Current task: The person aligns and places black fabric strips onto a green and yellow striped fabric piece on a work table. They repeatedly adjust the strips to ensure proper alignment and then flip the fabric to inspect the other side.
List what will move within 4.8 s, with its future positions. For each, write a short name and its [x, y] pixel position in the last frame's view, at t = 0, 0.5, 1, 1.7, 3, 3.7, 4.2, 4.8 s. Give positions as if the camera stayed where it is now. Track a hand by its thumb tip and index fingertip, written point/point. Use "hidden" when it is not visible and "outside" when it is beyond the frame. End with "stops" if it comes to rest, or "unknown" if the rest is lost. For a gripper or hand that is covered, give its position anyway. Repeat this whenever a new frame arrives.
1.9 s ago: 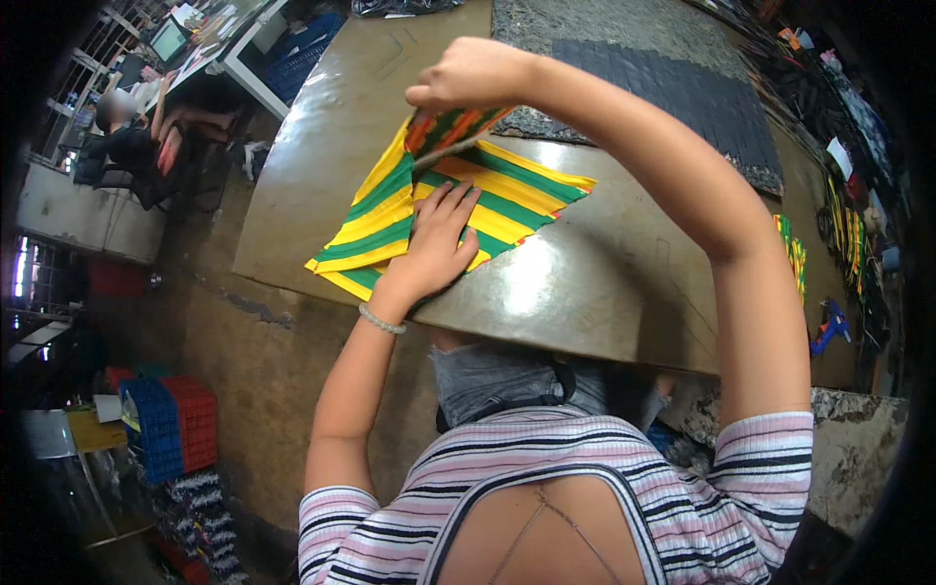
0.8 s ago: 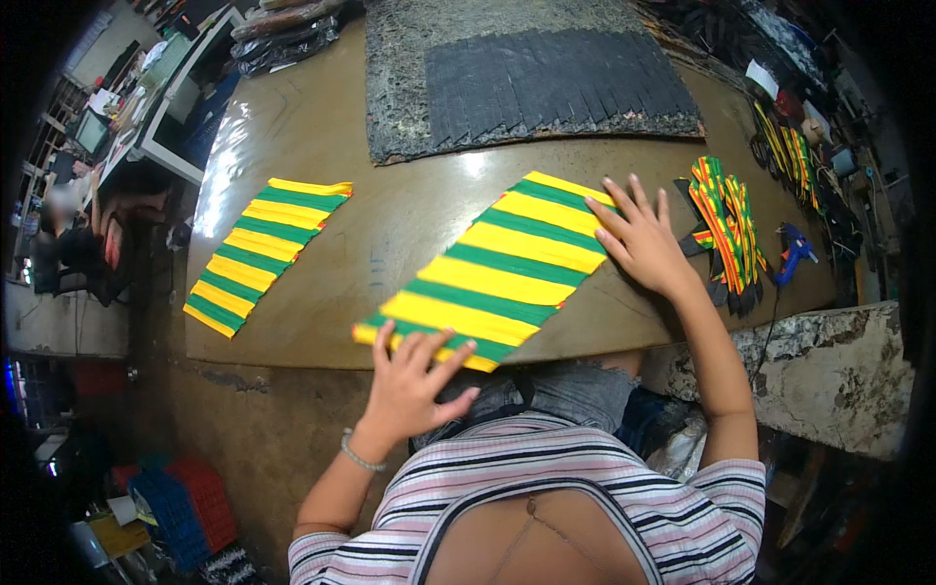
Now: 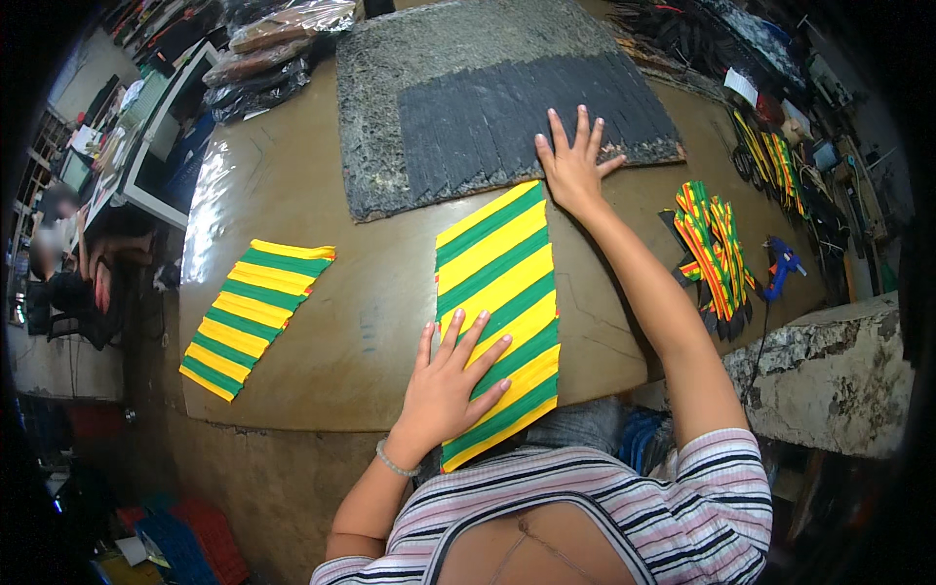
black webbing strip: hidden hidden hidden [386, 115] [696, 311] [521, 362] stops
black webbing strip: hidden hidden hidden hidden [410, 260] [337, 297] stops
left hand: [505, 386]/[507, 340] [507, 362]/[506, 319] [480, 338]/[478, 309] [494, 318]/[487, 279] [373, 308]/[354, 258] [433, 403]/[423, 391] [431, 401]/[422, 383] [436, 392]/[426, 381]
right hand: [536, 142]/[551, 114] [409, 81]/[402, 73] [398, 75]/[391, 70] [373, 89]/[364, 89] [731, 361]/[709, 376] [468, 381]/[472, 365] [453, 371]/[460, 360] [454, 377]/[461, 367]

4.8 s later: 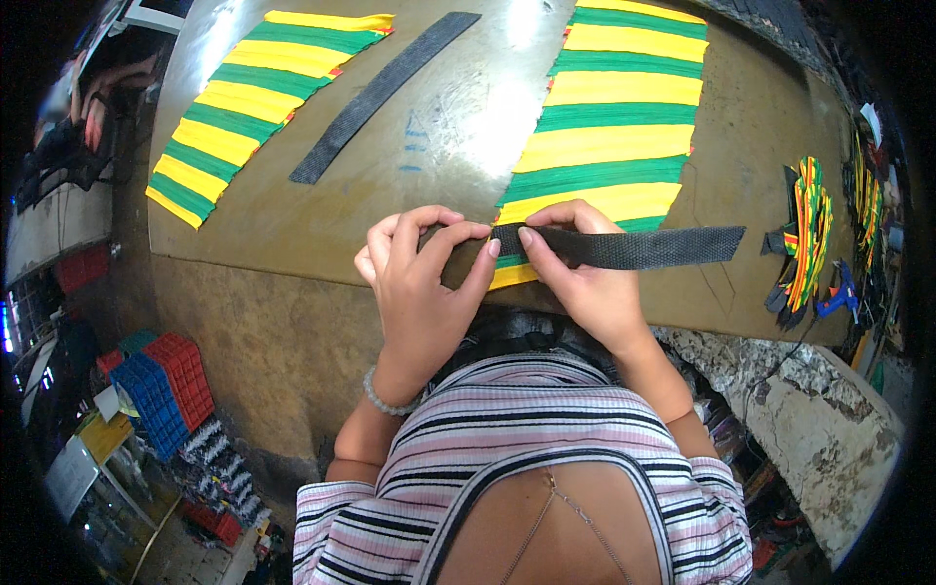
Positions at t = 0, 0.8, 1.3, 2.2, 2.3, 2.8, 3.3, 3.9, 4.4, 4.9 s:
large green and yellow striped fabric panel: [614, 129] [614, 129] [614, 129] [614, 129] [614, 129] [614, 129] [614, 129] [614, 129] [618, 137] [605, 167]
black webbing strip: [617, 249] [615, 234] [621, 227] [609, 224] [610, 223] [610, 219] [612, 219] [611, 217] [604, 218] [568, 276]
black webbing strip: [377, 91] [377, 91] [377, 91] [377, 91] [377, 91] [377, 91] [377, 91] [377, 91] [377, 91] [406, 107]
left hand: [486, 252]/[479, 233] [486, 249]/[482, 230] [491, 260]/[496, 227] [488, 261]/[491, 241] [491, 259]/[494, 241] [573, 269]/[596, 230] [573, 279]/[593, 229] [577, 271]/[597, 225] [492, 275]/[502, 240] [391, 126]/[383, 125]
right hand: [520, 239]/[531, 228] [521, 234]/[528, 217] [601, 225]/[612, 210] [612, 218]/[626, 216] [610, 217]/[623, 215] [608, 215]/[621, 215] [658, 204]/[666, 206] [669, 205]/[691, 190] [645, 239]/[650, 196] [644, 257]/[613, 233]

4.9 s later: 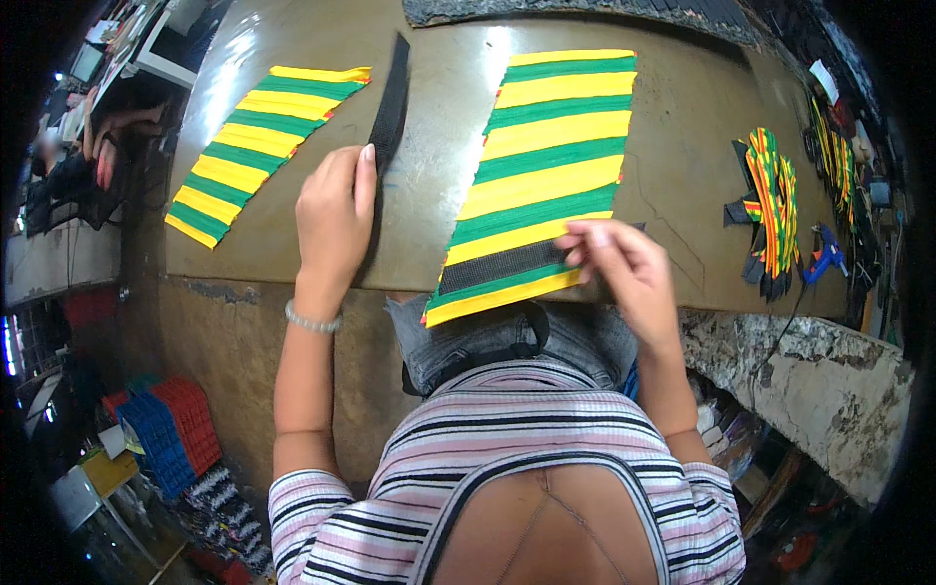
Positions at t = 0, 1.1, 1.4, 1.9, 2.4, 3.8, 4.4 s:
black webbing strip: [383, 139] [583, 198] [586, 211] [520, 181] [588, 265] [561, 214] [565, 217]
left hand: [371, 153]/[366, 154] [422, 218]/[422, 197] [437, 226]/[440, 204] [539, 162]/[544, 165] [547, 238]/[558, 206] unknown
right hand: [588, 230]/[562, 219] [505, 201]/[509, 199] [503, 207]/[508, 203] [513, 323]/[526, 323] [577, 345]/[534, 243] [488, 211]/[494, 217] [486, 211]/[494, 218]

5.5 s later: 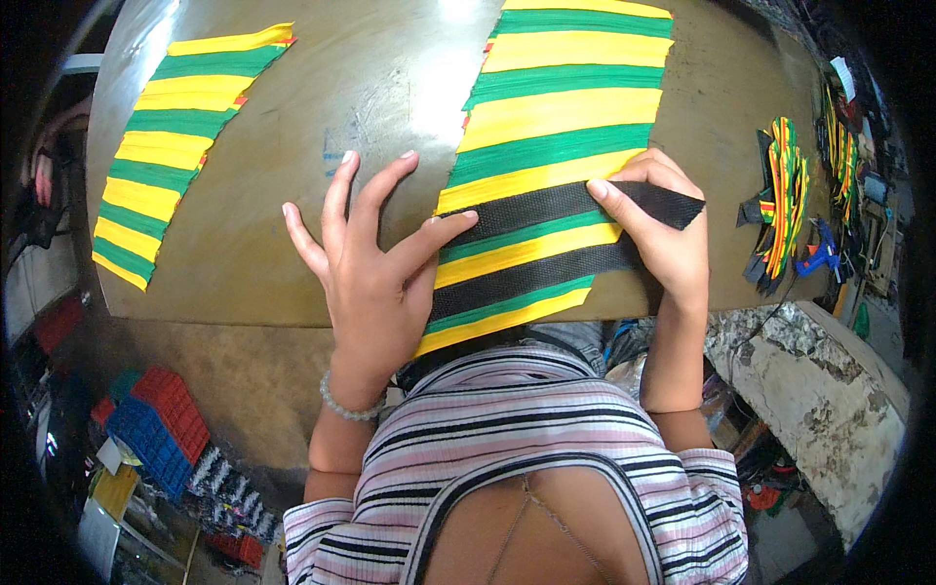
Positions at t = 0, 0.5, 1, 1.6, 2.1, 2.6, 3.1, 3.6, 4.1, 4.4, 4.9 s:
left hand: [420, 245]/[463, 225] [422, 243]/[465, 224] [421, 244]/[454, 218] [532, 255]/[563, 202] [545, 250]/[572, 197] [545, 252]/[568, 199] [545, 251]/[568, 199] [452, 272]/[460, 225] [421, 248]/[419, 225] [413, 240]/[414, 220] [412, 232]/[412, 217]
right hand: [594, 192]/[608, 190] [591, 188]/[606, 190] [589, 188]/[606, 189] [637, 174]/[641, 177] [632, 169]/[641, 173] [630, 166]/[645, 173] [650, 163]/[675, 167] [614, 210]/[623, 191] outside outside outside

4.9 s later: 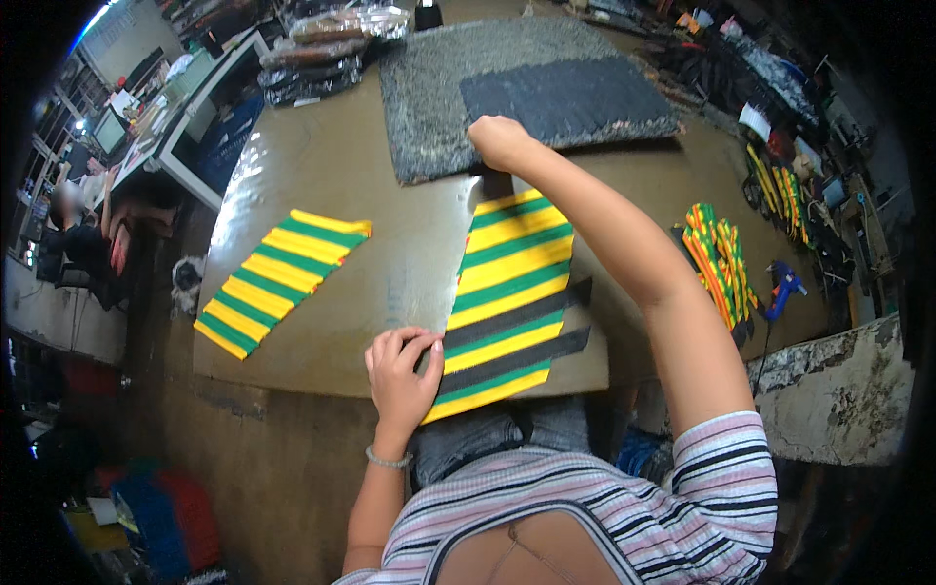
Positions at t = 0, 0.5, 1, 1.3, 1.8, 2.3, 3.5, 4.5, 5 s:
black webbing strip: [471, 110] [471, 110] [471, 110] [479, 115] [482, 39] [580, 344] [511, 309] [516, 312] [517, 313]
left hand: [436, 348]/[436, 339] [504, 306]/[514, 261] outside outside [559, 324]/[607, 240] [512, 428]/[528, 409] [447, 358]/[446, 339] [466, 354]/[460, 331] [466, 355]/[460, 330]
right hand: [486, 146]/[484, 147] [480, 103]/[507, 102] [499, 161]/[489, 147] [492, 158]/[493, 147] [524, 13]/[521, 9] [675, 347]/[669, 318] [497, 333]/[504, 333] [497, 347]/[504, 345] [496, 346]/[502, 345]

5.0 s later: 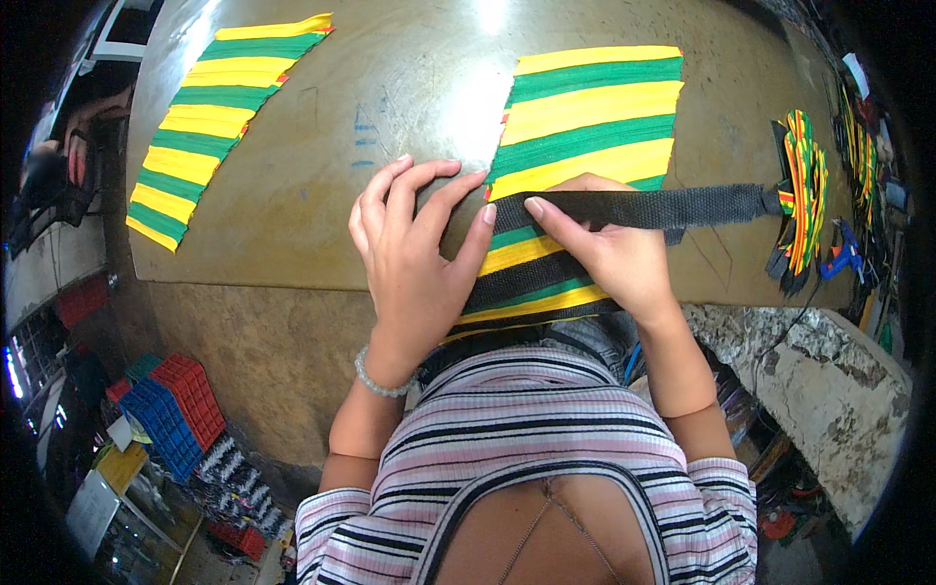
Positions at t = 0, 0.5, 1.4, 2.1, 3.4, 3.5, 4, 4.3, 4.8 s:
black webbing strip: [626, 209] [624, 207] [616, 184] [617, 186] [606, 184] [604, 183] [601, 181] [614, 178] [602, 177]
left hand: [482, 217]/[475, 180] [482, 218]/[480, 178] [480, 242]/[499, 217] [476, 236]/[497, 213] [587, 260]/[598, 197] [586, 257]/[598, 195] [586, 254]/[596, 196] [585, 250]/[592, 192] [554, 257]/[562, 200]
right hand: [532, 212]/[538, 208] [532, 217]/[542, 214] [603, 184]/[618, 185] [601, 184]/[615, 184] [648, 164]/[661, 169] [648, 163]/[662, 168] [654, 167]/[675, 162] [605, 211]/[598, 178] [681, 67]/[681, 50]

